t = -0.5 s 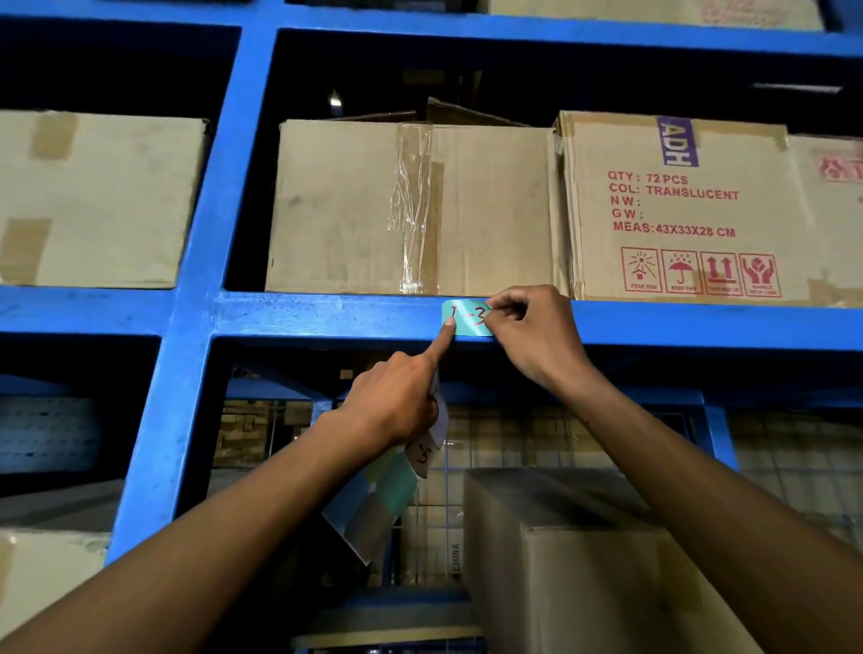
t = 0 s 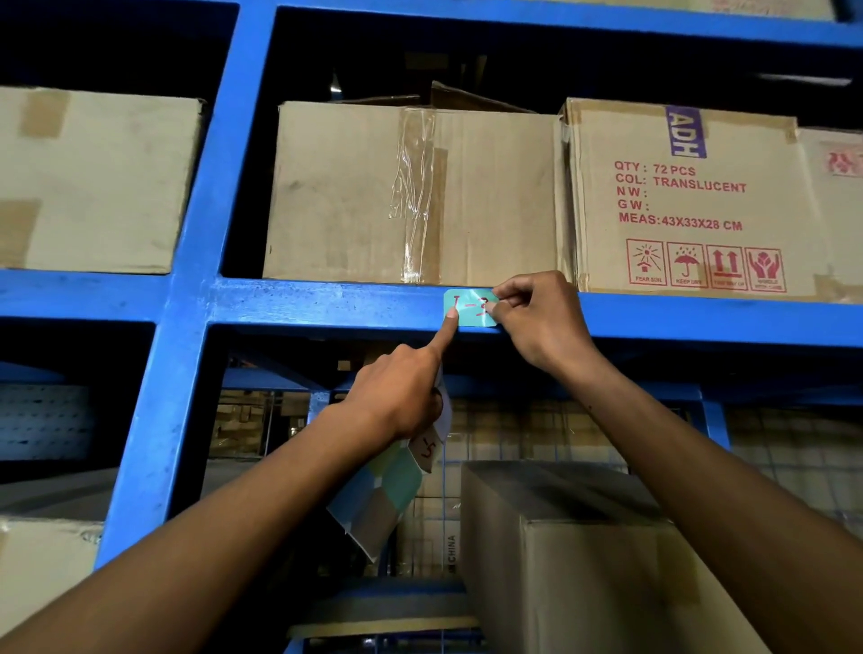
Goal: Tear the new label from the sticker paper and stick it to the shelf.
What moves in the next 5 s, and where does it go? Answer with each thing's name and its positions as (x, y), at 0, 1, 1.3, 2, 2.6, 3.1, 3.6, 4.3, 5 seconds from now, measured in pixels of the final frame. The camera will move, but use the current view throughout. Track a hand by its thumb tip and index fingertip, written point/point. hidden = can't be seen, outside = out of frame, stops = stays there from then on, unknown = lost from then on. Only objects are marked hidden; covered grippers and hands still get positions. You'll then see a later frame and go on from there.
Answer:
multicolored sticker sheet: (391, 461) (382, 455) (372, 445) (372, 439) (375, 483) (428, 498) (391, 557) outside outside
tan label marked I-5: (426, 446) (420, 440) (410, 430) (411, 433) (417, 469) (472, 476) (429, 505) outside outside
left hand: (427, 383)/(450, 296) (425, 373)/(452, 293) (422, 367)/(457, 295) (420, 358)/(457, 277) (419, 402)/(444, 301) (412, 431)/(405, 337) (346, 472)/(317, 374) outside outside
right hand: (489, 299)/(492, 291) (486, 302)/(520, 266) (491, 298)/(515, 267) (531, 344)/(510, 276) (527, 364)/(496, 292) (531, 399)/(511, 356) (461, 512)/(460, 488) outside outside

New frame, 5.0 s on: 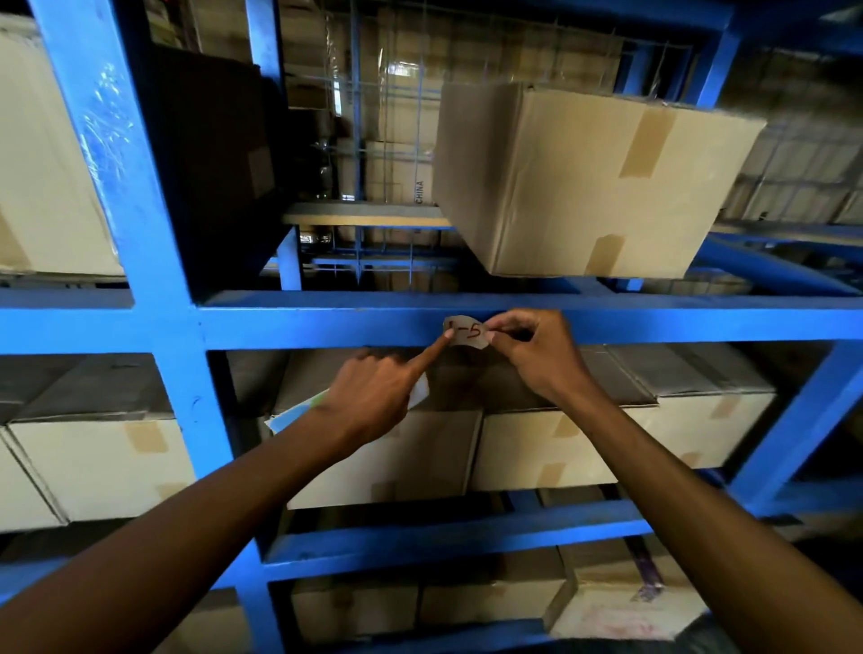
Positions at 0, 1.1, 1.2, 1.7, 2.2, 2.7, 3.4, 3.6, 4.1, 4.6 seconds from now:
multicolored sticker sheet: (353, 402) (346, 403) (346, 403) (343, 403) (330, 407) (327, 416) (408, 446) (383, 460) (311, 575) hidden
left hand: (415, 381)/(444, 315) (408, 379)/(436, 315) (408, 377)/(437, 314) (407, 379)/(438, 316) (396, 381)/(440, 320) (392, 388)/(443, 334) (391, 409)/(380, 324) (352, 414)/(322, 331) (239, 580)/(277, 510) unknown
right hand: (485, 332)/(481, 323) (486, 327)/(488, 320) (487, 326)/(491, 325) (482, 322)/(493, 321) (506, 324)/(511, 316) (495, 345)/(514, 316) (479, 347)/(487, 344) (435, 398)/(440, 376) (377, 607)/(396, 562) unknown

